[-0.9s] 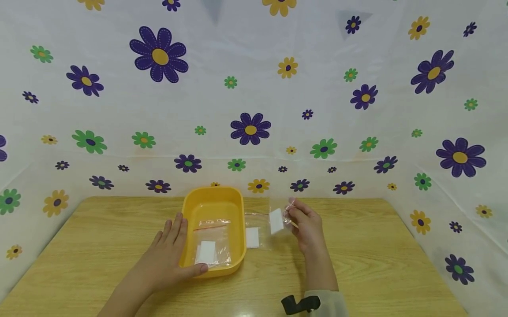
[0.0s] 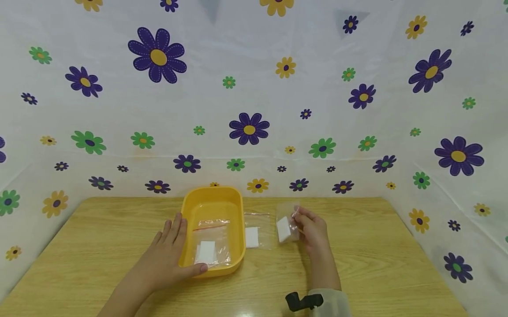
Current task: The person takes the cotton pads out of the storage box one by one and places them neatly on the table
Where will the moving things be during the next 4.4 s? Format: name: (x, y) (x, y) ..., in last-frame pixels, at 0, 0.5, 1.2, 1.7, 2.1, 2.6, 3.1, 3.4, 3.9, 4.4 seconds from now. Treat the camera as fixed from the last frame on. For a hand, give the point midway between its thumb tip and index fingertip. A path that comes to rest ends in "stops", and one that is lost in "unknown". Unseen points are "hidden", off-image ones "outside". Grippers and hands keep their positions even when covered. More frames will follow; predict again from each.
right hand: (285, 208) (284, 213) (287, 214) (288, 214) (286, 214) (275, 207) (259, 202) (248, 205) (234, 210) (230, 211)

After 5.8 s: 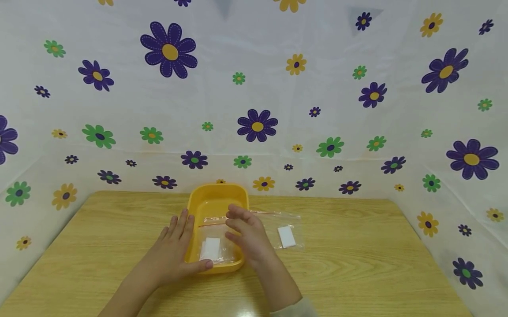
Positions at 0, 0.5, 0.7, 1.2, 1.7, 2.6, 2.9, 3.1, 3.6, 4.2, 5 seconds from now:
clear zip bag with white cotton pad: (216, 241) (216, 241) (216, 241) (209, 240) (205, 239) (213, 229) (215, 228) (219, 227) (223, 228) (234, 234) (268, 219)
right hand: (221, 209) (219, 212) (220, 212) (220, 210) (206, 218) (213, 214) (221, 208) (224, 206) (226, 207) (235, 215) (269, 199)

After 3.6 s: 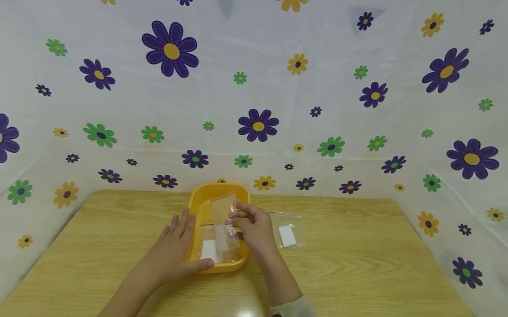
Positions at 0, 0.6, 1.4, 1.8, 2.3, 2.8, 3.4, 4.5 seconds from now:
clear zip bag with white cotton pad: (224, 227) (235, 233) (268, 218) (280, 216) (290, 214) (296, 214) (301, 215) (305, 219)
right hand: (227, 206) (236, 215) (269, 199) (280, 196) (290, 195) (295, 197) (299, 198) (303, 200)

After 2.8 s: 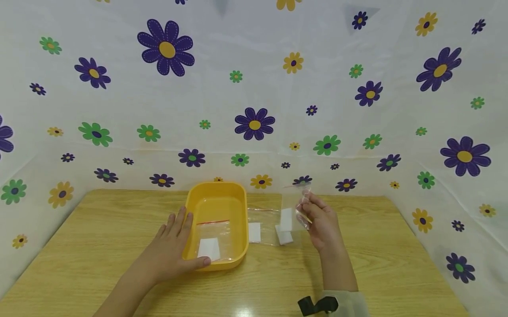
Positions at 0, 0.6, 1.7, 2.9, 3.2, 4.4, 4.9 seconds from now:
clear zip bag with white cotton pad: (293, 212) (298, 213) (301, 217) (308, 224) (311, 225) (313, 229) (312, 230)
right hand: (292, 195) (296, 196) (299, 199) (303, 205) (307, 207) (315, 214) (316, 216)

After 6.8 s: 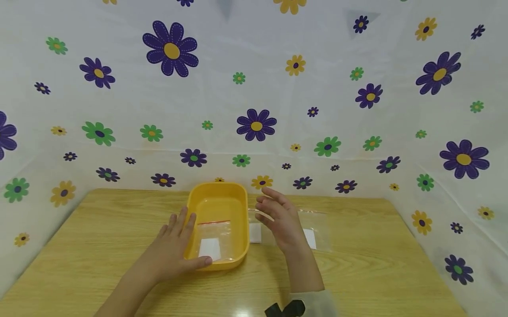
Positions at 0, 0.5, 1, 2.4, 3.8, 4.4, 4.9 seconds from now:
clear zip bag with white cotton pad: (214, 242) (214, 242) (214, 242) (214, 242) (208, 242) (205, 242) (201, 242)
right hand: (254, 193) (235, 199) (231, 202) (215, 206) (210, 207) (204, 211) (199, 215)

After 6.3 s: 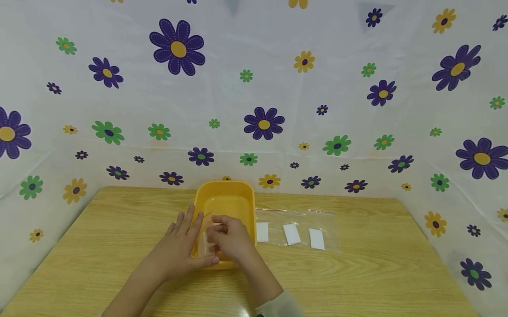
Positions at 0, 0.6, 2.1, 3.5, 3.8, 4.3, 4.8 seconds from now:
clear zip bag with white cotton pad: (209, 236) (216, 226) (308, 215) (336, 217) (340, 220) (347, 224) (351, 227)
right hand: (204, 220) (213, 213) (304, 202) (331, 204) (336, 206) (341, 209) (345, 212)

